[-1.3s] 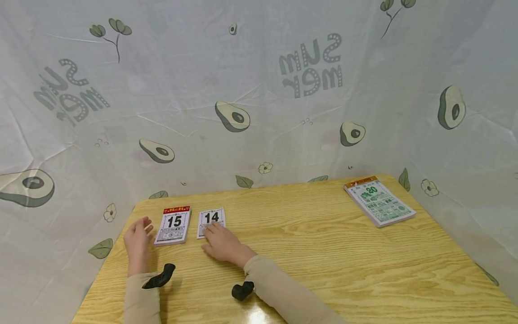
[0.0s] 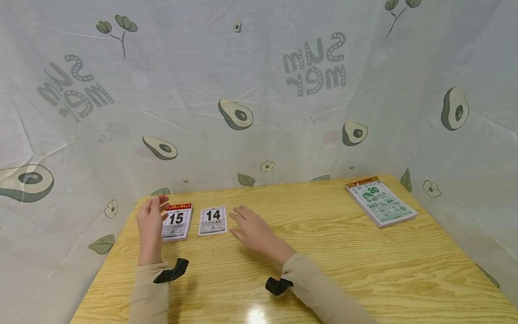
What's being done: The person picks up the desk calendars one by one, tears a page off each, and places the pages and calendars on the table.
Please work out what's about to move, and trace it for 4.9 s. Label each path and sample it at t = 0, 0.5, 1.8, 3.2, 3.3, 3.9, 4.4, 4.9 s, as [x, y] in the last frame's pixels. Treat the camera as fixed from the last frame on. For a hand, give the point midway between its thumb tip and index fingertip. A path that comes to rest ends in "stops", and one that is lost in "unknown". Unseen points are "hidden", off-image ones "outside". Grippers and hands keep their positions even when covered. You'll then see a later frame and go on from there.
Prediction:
left hand: [166, 195] [187, 192] [257, 210] [324, 206] [327, 205] [343, 201] [353, 201] [356, 202]
right hand: [235, 222] [245, 221] [300, 227] [354, 204] [357, 202] [378, 192] [403, 189] [407, 194]

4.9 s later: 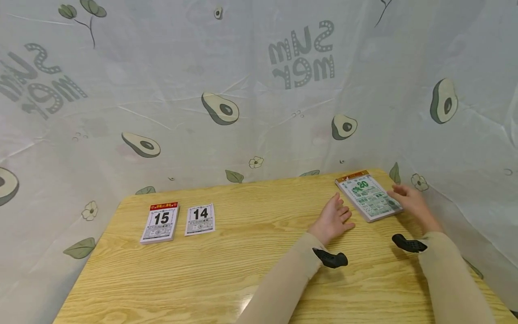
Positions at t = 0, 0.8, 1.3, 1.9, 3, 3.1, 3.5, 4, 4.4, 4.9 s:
large green-print tear-off calendar: [369, 195] [369, 196] [369, 200] [368, 202] [366, 207] [365, 207] [364, 208] [355, 205] [345, 202] [333, 203]
left hand: [346, 197] [355, 198] [355, 199] [354, 202] [358, 215] [358, 215] [353, 214] [341, 213] [330, 211] [316, 211]
right hand: [396, 188] [393, 197] [395, 201] [393, 203] [390, 205] [391, 205] [389, 205] [376, 202] [366, 199] [354, 199]

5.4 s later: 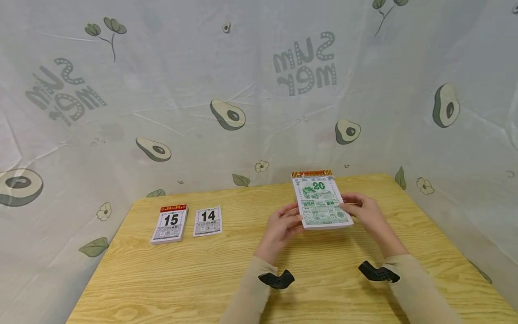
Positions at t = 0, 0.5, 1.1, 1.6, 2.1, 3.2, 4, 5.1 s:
large green-print tear-off calendar: [321, 200] [304, 196] [291, 195] [281, 196] [278, 199] [277, 201] [276, 200] [275, 196]
left hand: [305, 210] [289, 205] [275, 203] [266, 202] [263, 204] [264, 204] [264, 202] [263, 200]
right hand: [344, 199] [329, 195] [315, 195] [305, 196] [302, 198] [302, 200] [301, 196] [274, 216]

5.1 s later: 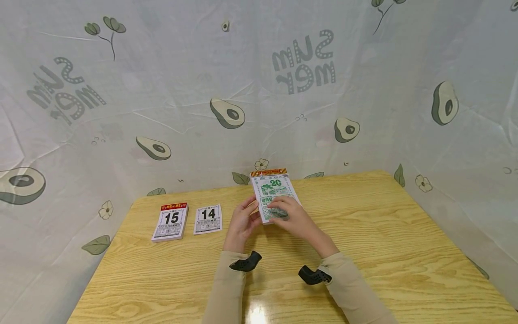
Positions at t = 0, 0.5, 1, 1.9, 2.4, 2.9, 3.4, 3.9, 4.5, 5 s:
green calendar page numbered 20: hidden hidden hidden hidden [277, 192] [279, 191] [280, 190] [282, 190] [283, 188] [286, 187]
right hand: [274, 214] [274, 216] [274, 213] [278, 211] [284, 204] [287, 203] [289, 201] [290, 199] [297, 194] [304, 190]

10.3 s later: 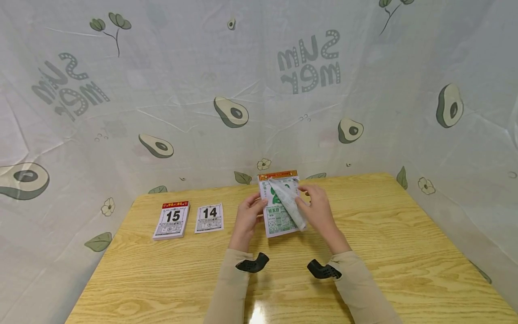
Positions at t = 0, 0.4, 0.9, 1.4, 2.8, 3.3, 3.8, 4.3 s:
right hand: [301, 193] [299, 196] [302, 197] [302, 197] [308, 193] [309, 192] stops

